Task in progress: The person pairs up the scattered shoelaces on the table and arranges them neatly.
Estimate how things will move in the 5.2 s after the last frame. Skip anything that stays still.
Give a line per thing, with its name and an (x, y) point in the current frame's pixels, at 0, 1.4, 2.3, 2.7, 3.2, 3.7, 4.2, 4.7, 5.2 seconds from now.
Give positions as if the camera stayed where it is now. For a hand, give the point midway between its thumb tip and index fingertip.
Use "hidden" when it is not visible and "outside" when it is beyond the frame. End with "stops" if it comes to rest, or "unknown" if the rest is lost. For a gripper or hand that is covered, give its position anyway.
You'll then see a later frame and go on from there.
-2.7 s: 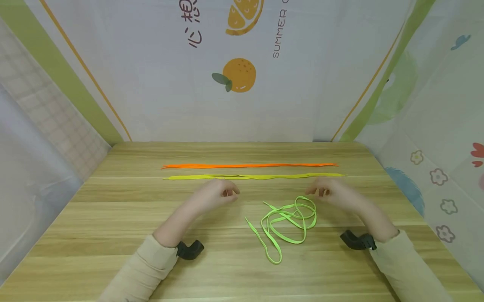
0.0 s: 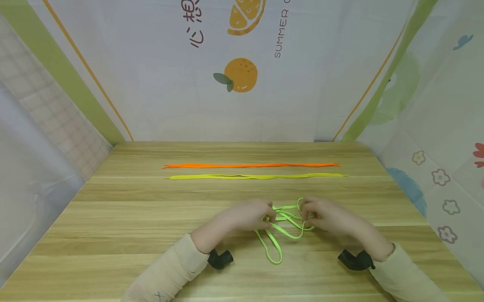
neon green shoelace: (288, 207) (282, 204) (270, 192) (266, 188) (263, 183) (262, 182) (261, 185) (260, 188) (260, 191)
left hand: (268, 230) (248, 204) (217, 192) (201, 187) (190, 182) (182, 182) (172, 186) (169, 190) (164, 192)
right hand: (300, 225) (306, 209) (316, 203) (321, 200) (330, 195) (333, 189) (337, 187) (340, 186) (345, 188)

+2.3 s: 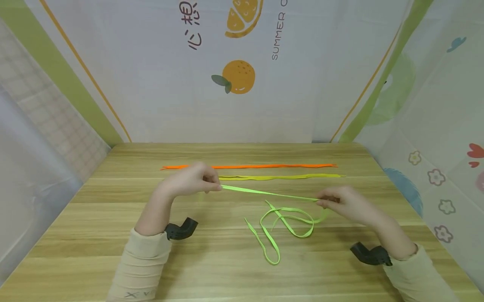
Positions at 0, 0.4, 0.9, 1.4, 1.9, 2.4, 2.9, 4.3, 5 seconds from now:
neon green shoelace: (268, 193) (264, 189) (261, 184) (260, 182) (259, 186) (258, 189) stops
left hand: (215, 192) (199, 188) (189, 183) (180, 183) (170, 187) (168, 192) (162, 193) (158, 192) (160, 190)
right hand: (313, 203) (318, 200) (327, 195) (331, 190) (334, 187) (337, 186) (343, 189) stops

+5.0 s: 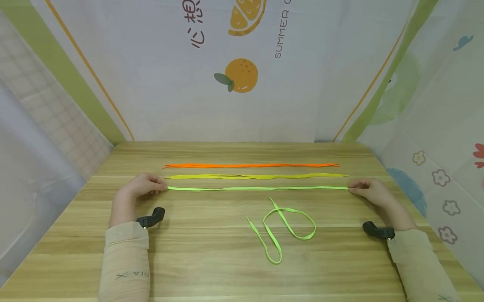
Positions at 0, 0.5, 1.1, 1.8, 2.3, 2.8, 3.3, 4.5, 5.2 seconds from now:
left hand: (162, 189) (162, 187) (160, 186) (170, 174) (185, 173) (206, 175) (227, 183) (259, 211) (264, 218)
right hand: (345, 189) (346, 189) (347, 188) (343, 184) (337, 183) (329, 185) (320, 190) (302, 207) (298, 213)

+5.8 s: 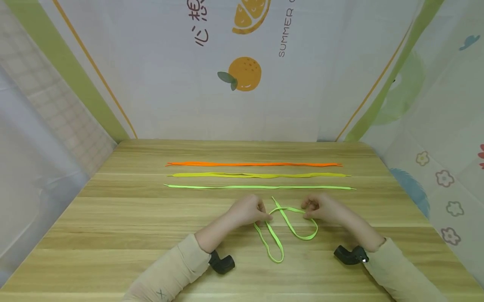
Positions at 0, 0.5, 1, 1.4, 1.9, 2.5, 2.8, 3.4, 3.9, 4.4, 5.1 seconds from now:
neon green shoelace: (281, 208) (281, 210) (283, 214) (283, 210) (284, 208) (283, 209) (281, 209) (279, 205) (276, 200) (274, 194) (268, 189)
left hand: (264, 220) (260, 223) (258, 220) (258, 219) (260, 219) (256, 217) (250, 214) (241, 208) (226, 205) (215, 198) (193, 189)
right hand: (300, 212) (299, 214) (300, 214) (300, 213) (301, 210) (302, 209) (304, 210) (311, 205) (318, 201) (324, 199) (333, 194)

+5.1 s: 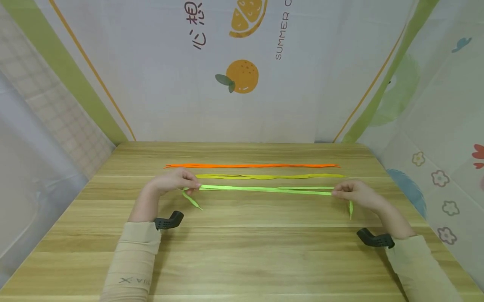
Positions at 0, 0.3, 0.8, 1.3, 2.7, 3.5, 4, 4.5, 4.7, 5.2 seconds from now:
left hand: (191, 190) (184, 189) (175, 188) (167, 189) (157, 189) stops
right hand: (330, 195) (334, 196) (338, 194) (341, 191) (350, 188) stops

